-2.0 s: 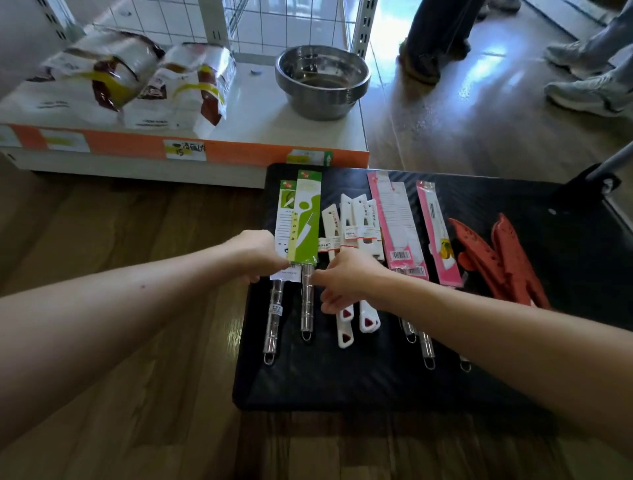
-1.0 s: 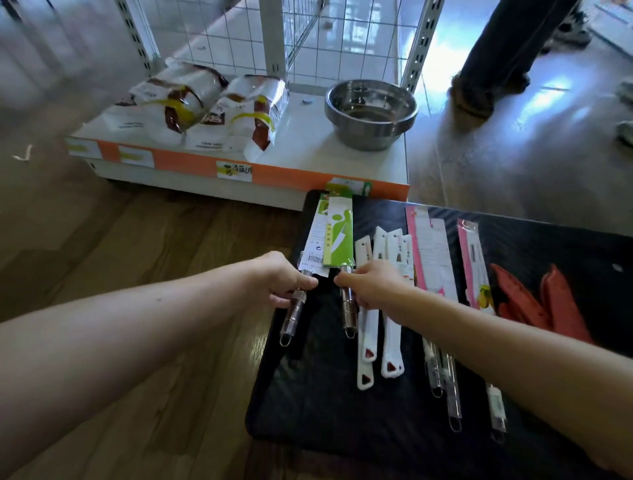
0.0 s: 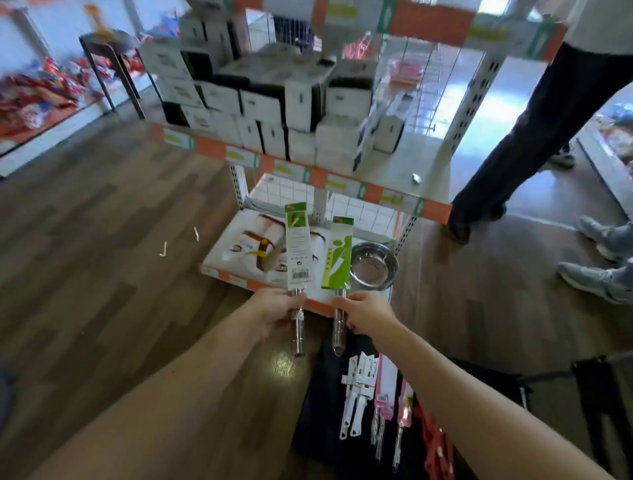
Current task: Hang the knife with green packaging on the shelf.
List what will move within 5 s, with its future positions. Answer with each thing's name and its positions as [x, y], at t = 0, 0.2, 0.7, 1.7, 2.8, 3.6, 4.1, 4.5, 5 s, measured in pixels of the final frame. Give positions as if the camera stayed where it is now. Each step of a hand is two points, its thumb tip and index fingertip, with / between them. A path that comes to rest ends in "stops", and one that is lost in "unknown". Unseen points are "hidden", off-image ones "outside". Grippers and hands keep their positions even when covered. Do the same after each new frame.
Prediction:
steel knife in green packaging: [298, 277] [279, 222] [212, 78] outside outside outside outside outside outside
steel knife in green packaging: [338, 281] [317, 226] [283, 102] outside outside outside outside outside outside
left hand: [307, 298]/[306, 300] [288, 239]/[288, 245] [222, 102]/[210, 102] outside outside outside outside outside outside
right hand: [330, 296]/[332, 307] [307, 244]/[313, 258] [267, 116]/[273, 137] outside outside outside outside outside outside

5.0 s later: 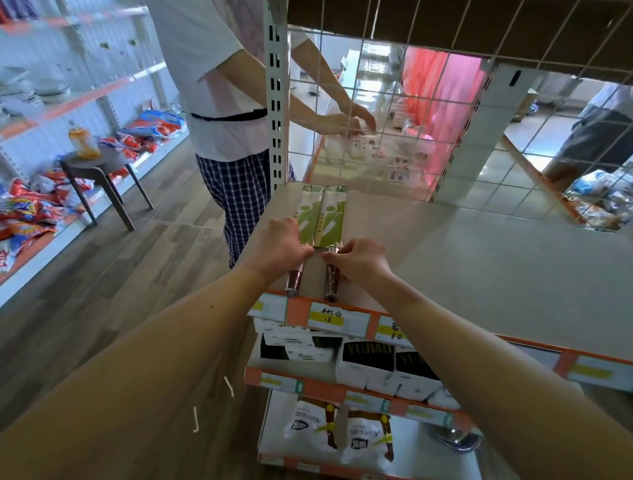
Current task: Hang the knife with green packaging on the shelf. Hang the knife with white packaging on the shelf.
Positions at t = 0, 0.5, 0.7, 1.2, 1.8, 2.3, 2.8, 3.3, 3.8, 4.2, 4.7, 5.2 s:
steel knife in green packaging: [305, 236] [295, 230] [292, 230] [285, 223] [286, 223] [288, 218] [286, 232] stops
steel knife in green packaging: [330, 240] [317, 237] [314, 238] [310, 237] [311, 238] [314, 233] stops
left hand: [313, 245]/[299, 239] [302, 242]/[289, 237] [299, 243]/[286, 235] [293, 241]/[283, 232] [290, 241]/[285, 230] [296, 228]/[288, 213] [382, 273]/[373, 265] outside/[616, 476] outside outside outside outside
right hand: [321, 252]/[333, 264] [312, 249]/[321, 257] [308, 247]/[320, 254] [303, 244]/[315, 260] [304, 244]/[316, 262] [336, 245]/[338, 254] [441, 304]/[432, 291] outside outside outside outside outside

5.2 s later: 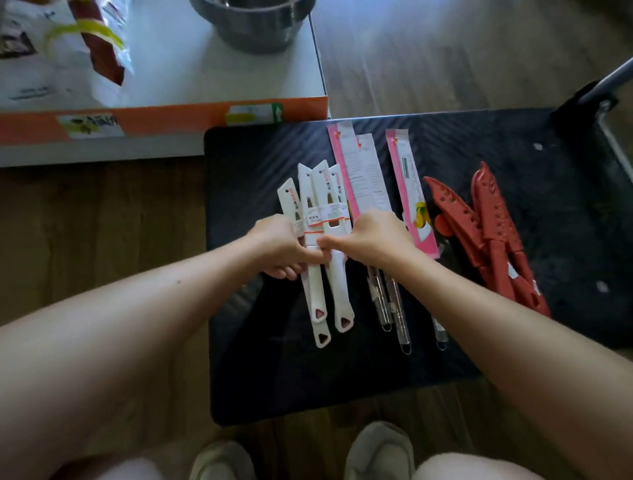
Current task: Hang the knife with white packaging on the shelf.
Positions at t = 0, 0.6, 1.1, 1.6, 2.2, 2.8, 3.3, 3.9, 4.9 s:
white sheathed paring knife: [313, 240] [306, 246] [250, 158] hidden hidden hidden hidden hidden hidden
white sheathed paring knife: [331, 236] [342, 242] [332, 178] hidden hidden hidden hidden hidden hidden
left hand: [331, 255]/[314, 259] [320, 259]/[310, 255] [262, 173]/[258, 176] unknown
right hand: [314, 236]/[353, 244] [326, 242]/[351, 257] [320, 173]/[328, 186] unknown

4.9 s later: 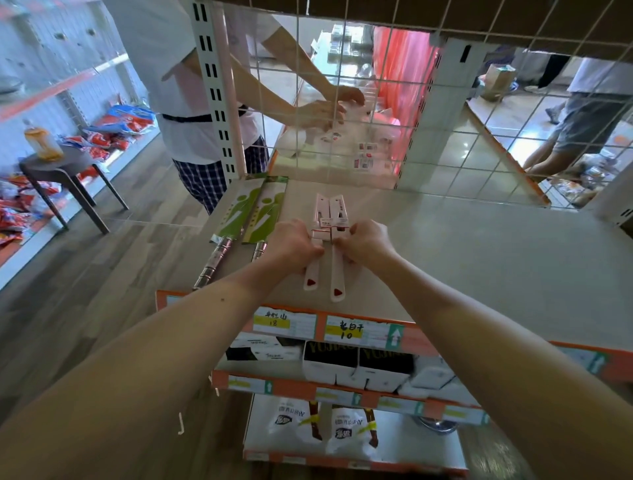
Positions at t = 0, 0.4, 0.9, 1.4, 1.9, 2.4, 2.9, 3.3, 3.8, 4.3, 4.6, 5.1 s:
white sheathed paring knife: [338, 244] [334, 244] [333, 242] [332, 232] stops
left hand: [323, 245]/[309, 241] [318, 248]/[308, 243] [321, 245]/[305, 240] [319, 224]/[305, 210] [380, 255]/[374, 234] [621, 479]/[584, 436] outside outside outside outside outside outside
right hand: [336, 234]/[337, 242] [332, 235]/[334, 241] [318, 243]/[329, 238] [352, 234]/[364, 234] [430, 283]/[438, 273] outside outside outside outside outside outside outside

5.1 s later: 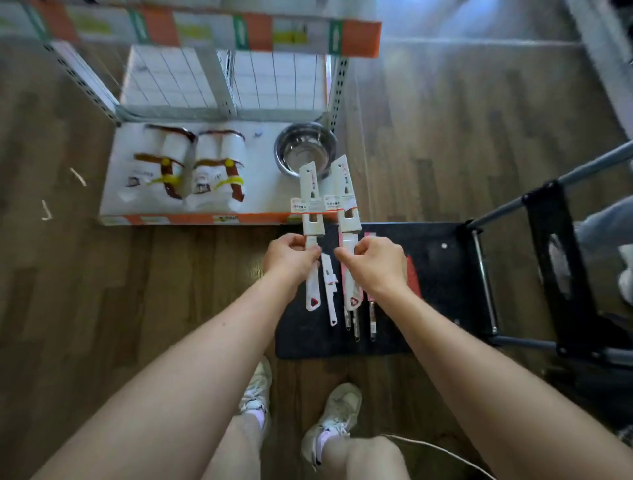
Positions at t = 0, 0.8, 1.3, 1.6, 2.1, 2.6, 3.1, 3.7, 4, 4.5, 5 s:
white sheathed paring knife: [313, 234] outside hidden hidden outside outside outside outside outside outside outside
white sheathed paring knife: [348, 230] outside hidden hidden outside outside outside outside outside outside outside
left hand: [320, 244]/[314, 239] outside unknown
right hand: [338, 243]/[352, 265] outside unknown

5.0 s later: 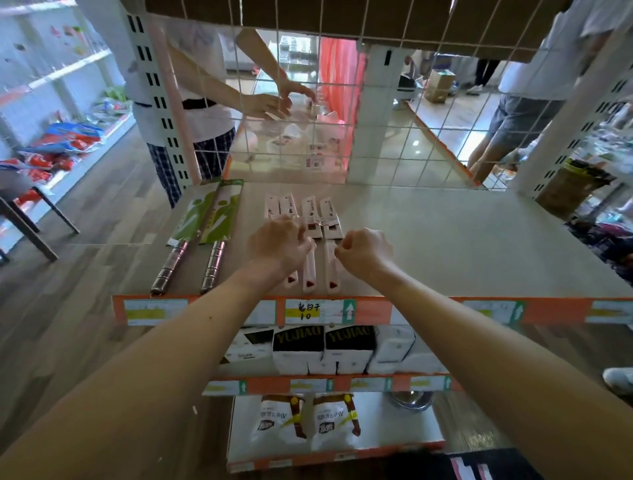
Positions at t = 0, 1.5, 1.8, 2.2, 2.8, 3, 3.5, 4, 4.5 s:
left hand: [309, 232]/[303, 226] [298, 284]/[294, 263] [293, 292]/[292, 268] [296, 296]/[292, 271] [297, 266]/[292, 241] [298, 268]/[293, 242] [284, 264]/[289, 241] [284, 261]/[281, 240] [316, 280]/[311, 254]
right hand: [339, 243]/[341, 251] [304, 285]/[295, 276] [295, 292]/[297, 290] [292, 308]/[295, 285] [302, 271]/[308, 273] [302, 272]/[309, 264] [317, 255]/[313, 255] [314, 259]/[314, 269] [332, 274]/[309, 260]

